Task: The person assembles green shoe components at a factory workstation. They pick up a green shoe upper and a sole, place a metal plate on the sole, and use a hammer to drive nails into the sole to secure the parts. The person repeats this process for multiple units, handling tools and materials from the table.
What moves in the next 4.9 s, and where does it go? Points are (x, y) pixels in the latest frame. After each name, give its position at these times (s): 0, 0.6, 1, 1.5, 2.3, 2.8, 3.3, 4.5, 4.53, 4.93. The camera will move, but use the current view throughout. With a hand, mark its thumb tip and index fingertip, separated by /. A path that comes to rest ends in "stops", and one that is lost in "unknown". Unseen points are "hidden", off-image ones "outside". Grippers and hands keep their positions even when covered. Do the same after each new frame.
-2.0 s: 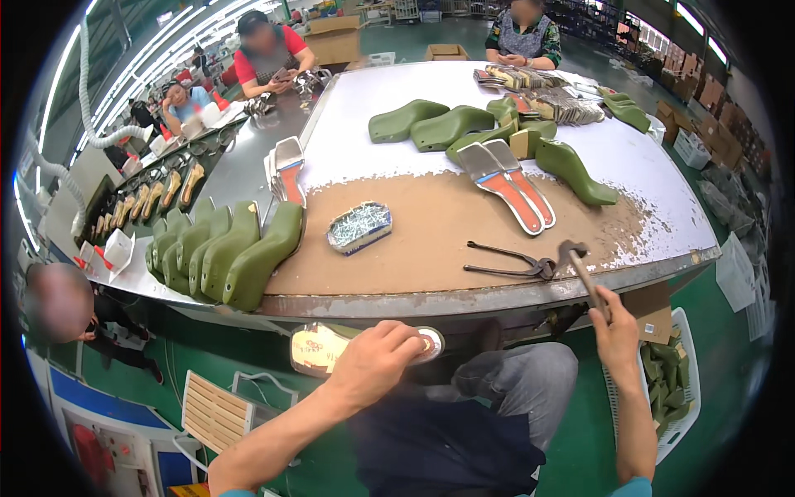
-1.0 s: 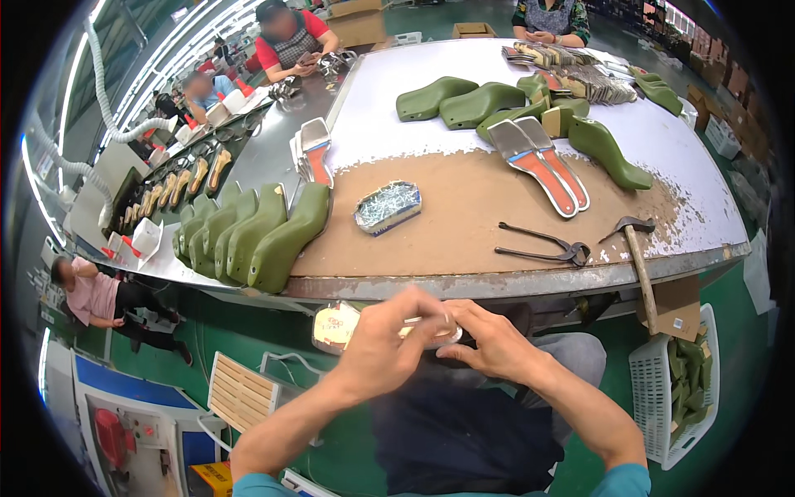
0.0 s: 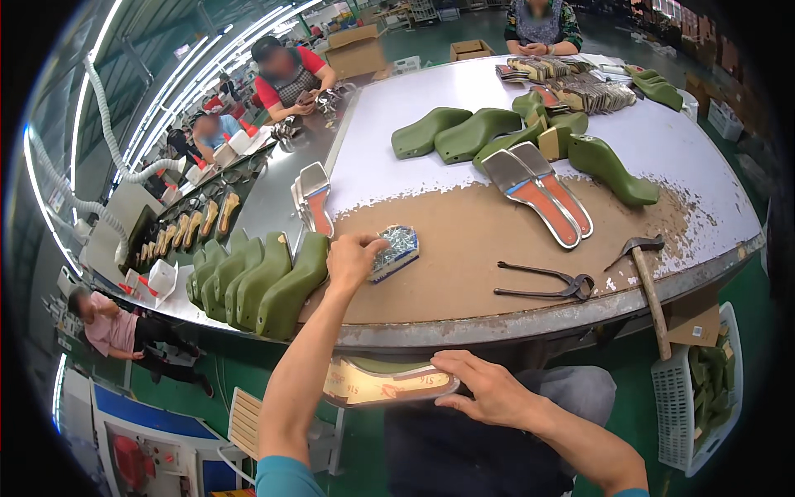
wooden-handled cobbler's hammer: (646, 281) (646, 281) (646, 281) (646, 281) (547, 371) (539, 362) (552, 375) (536, 369) (527, 367) (474, 331)
left hand: (381, 243)/(374, 241) (413, 372)/(418, 363) (432, 375)/(434, 368) (435, 379)/(435, 370) (438, 378)/(437, 370) (431, 398)/(426, 354) (426, 403)/(426, 362) (437, 397)/(430, 360) (438, 393)/(432, 359) (439, 382)/(443, 376)
right hand: (442, 403)/(438, 361) (444, 401)/(441, 359) (568, 299)/(559, 279) (569, 288)/(572, 272) (581, 417)/(577, 378) (560, 419)/(560, 382) (563, 422)/(571, 387) (566, 416)/(588, 368) (551, 417)/(567, 368) (469, 377)/(479, 352)

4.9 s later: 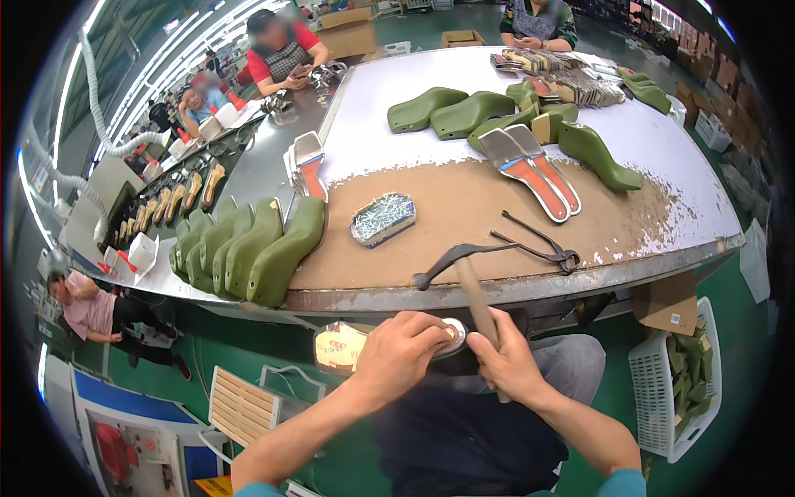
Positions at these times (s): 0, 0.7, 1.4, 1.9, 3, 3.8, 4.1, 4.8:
wooden-handled cobbler's hammer: (473, 292) (458, 294) (453, 293) (459, 292) (459, 293) (458, 293) (458, 292) (483, 298)
green shoe last with insole: (373, 344) (386, 346) (386, 351) (402, 349) (379, 347) stops
left hand: (440, 343)/(444, 336) (347, 310)/(346, 305) (367, 213)/(365, 211) (394, 305)/(404, 298) (433, 336)/(433, 328) (433, 335)/(433, 329) (434, 336)/(434, 330) (443, 341)/(441, 331)
right hand: (470, 337)/(476, 315) (458, 336)/(470, 311) (457, 339)/(468, 313) (459, 336)/(470, 312) (459, 335)/(471, 308) (459, 335)/(469, 308) (460, 335)/(470, 309) (501, 353)/(503, 307)

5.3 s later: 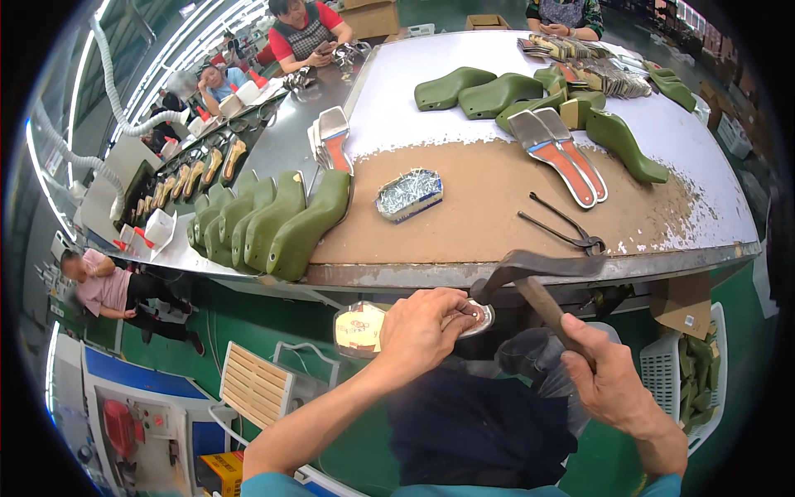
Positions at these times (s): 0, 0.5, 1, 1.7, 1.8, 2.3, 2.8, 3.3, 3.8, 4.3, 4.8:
wooden-handled cobbler's hammer: (542, 301) (578, 302) (549, 317) (724, 264) (661, 322) (528, 330) (566, 297) (516, 339) (607, 310) (566, 321) (579, 303)
green shoe last with insole: (400, 327) (418, 322) (413, 325) (410, 329) (414, 328) (412, 328) (415, 328) (411, 333) (433, 317) (423, 321) (431, 324)
left hand: (472, 326)/(463, 307) (445, 348)/(445, 303) (453, 346)/(451, 304) (456, 346)/(449, 307) (459, 345)/(452, 306) (457, 347)/(449, 308) (457, 346)/(449, 308) (452, 349)/(448, 306) (425, 342)/(439, 300) (425, 347)/(428, 305) (433, 352)/(431, 306)
right hand: (564, 362)/(567, 317) (586, 362)/(597, 320) (566, 374)/(569, 335) (638, 364)/(654, 327) (593, 379)/(605, 345) (553, 374)/(558, 342) (556, 366)/(563, 318) (533, 383)/(523, 349) (584, 370)/(593, 333) (545, 381)/(553, 340) (568, 361)/(574, 317)

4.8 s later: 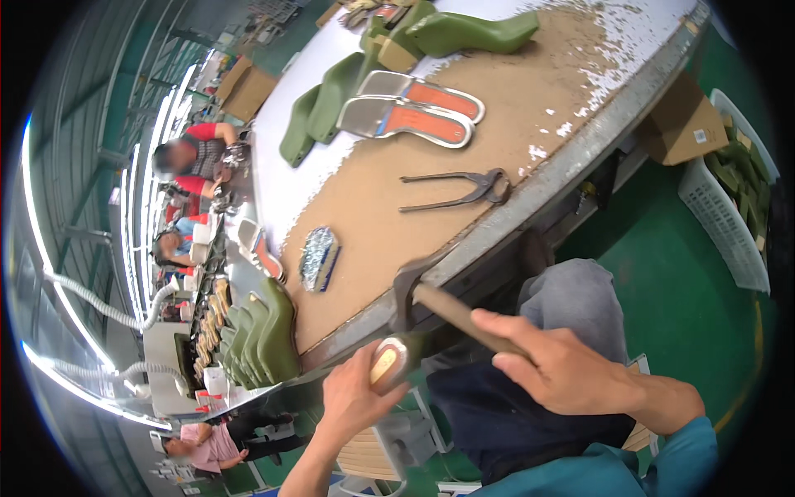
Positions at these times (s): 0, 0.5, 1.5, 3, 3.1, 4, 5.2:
wooden-handled cobbler's hammer: (453, 312) (570, 114) (554, 113) stops
green shoe last with insole: (388, 363) (242, 345) (296, 315) (288, 309) stops
small tray of nails: (319, 258) (319, 258) (333, 211) (338, 202) stops
stack of orange and grey insoles: (258, 248) (258, 248) (258, 248) (259, 157) (258, 158) (323, 257) (312, 267)
orange and grey insoles with blue stripe: (414, 109) (414, 109) (414, 109) (414, 109) (414, 109) (450, 98) outside
left hand: (404, 385)/(379, 348) (238, 377)/(225, 363) (314, 344)/(311, 345) (276, 175)/(250, 169) (277, 177)/(255, 169) (348, 291)/(319, 279) (336, 301)/(303, 303)
right hand: (505, 363)/(486, 309) (617, 159)/(601, 127) (361, 217)/(355, 199) (374, 219)/(359, 197) (373, 219)/(359, 198) (486, 115)/(474, 89) (591, 22)/(584, 1)

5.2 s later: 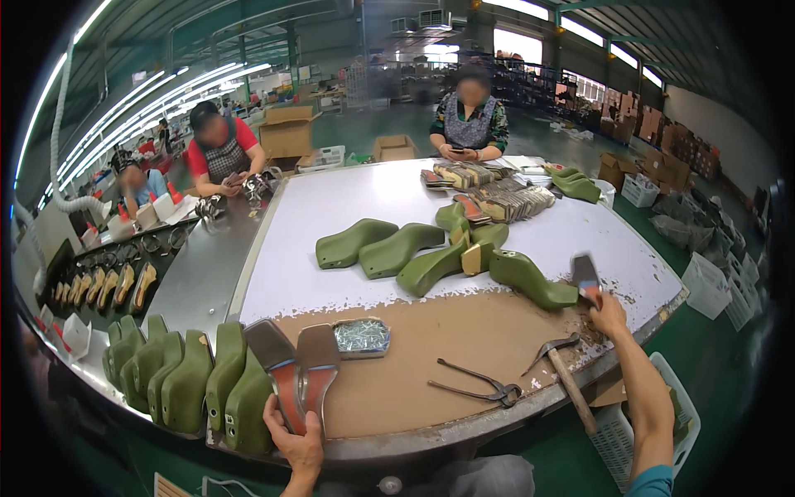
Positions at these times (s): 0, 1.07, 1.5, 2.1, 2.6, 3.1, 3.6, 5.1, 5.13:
stack of orange and grey insoles: (302, 373) (323, 375) (322, 374) (323, 373) (323, 378) (316, 372) (318, 379) (328, 401) (328, 401)
orange and grey insoles with blue stripe: (588, 283) (592, 302) stops
green shoe last: (400, 248) (422, 266) (431, 300) (445, 312) (390, 383) (288, 400) (282, 474) (334, 496) (334, 496)
single insole with yellow underside: hidden hidden hidden (297, 372) (290, 394) (273, 397) (250, 402) (323, 482) (323, 482)
left hand: (311, 415)/(270, 395) (332, 426)/(294, 391) (332, 417)/(310, 388) (303, 381)/(309, 387) (291, 394)/(312, 396) (279, 415)/(310, 405) (229, 437)/(274, 424) (270, 486)/(263, 469) (270, 480)/(260, 462)
right hand: (598, 304)/(603, 288) (400, 302)/(404, 292) (421, 318)/(439, 280) (445, 303)/(448, 289) (396, 393)/(389, 359) (312, 462)/(303, 424) (328, 439)/(318, 415) (391, 495)/(372, 471) (390, 495)/(371, 471)

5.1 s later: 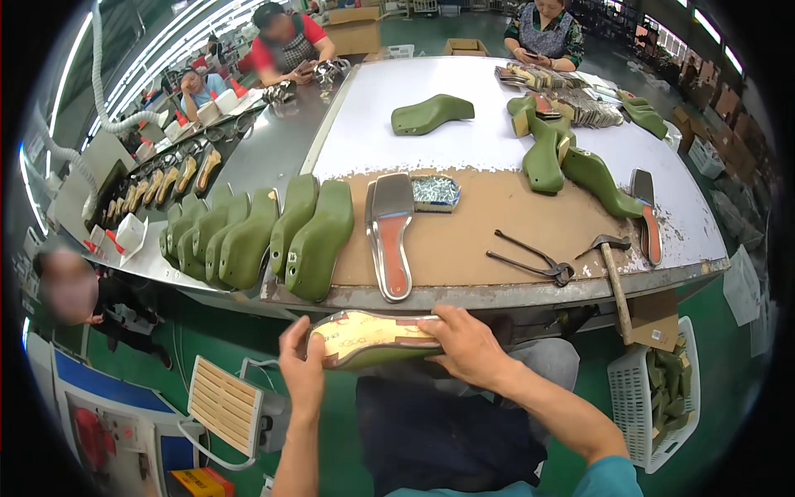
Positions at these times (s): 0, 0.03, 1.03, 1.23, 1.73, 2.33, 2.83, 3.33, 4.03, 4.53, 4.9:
wooden-handled cobbler's hammer: (614, 276) (614, 276) (614, 276) (614, 276) (614, 276) (622, 261) (483, 327) (543, 307) (530, 330) (536, 320) (506, 306)
green shoe last: (379, 353) (380, 351) (394, 349) (384, 347) (380, 338) (381, 340) (375, 340) (391, 339) (397, 338) (384, 344) (380, 344)
single insole with yellow underside: (373, 332) (374, 331) (394, 331) (382, 331) (374, 333) (375, 335) (372, 335) (392, 333) (398, 333) (384, 339) (380, 339)
left hand: (318, 333)/(315, 316) (320, 325)/(315, 305) (427, 176)/(423, 175) (429, 191)/(430, 189) (426, 331)/(426, 324) (432, 329)/(432, 323) (434, 333)/(425, 327) (428, 353)/(423, 313) (425, 354)/(418, 314) (420, 359)/(414, 323) (414, 361)/(413, 325)
right hand: (435, 358)/(425, 321) (434, 357)/(424, 321) (430, 355)/(419, 323) (431, 355)/(420, 322) (483, 342)/(494, 296) (624, 300)/(628, 276) (528, 376)/(521, 335) (549, 363)/(558, 326) (539, 379)/(551, 338) (550, 372)/(559, 336) (539, 356)/(535, 322)

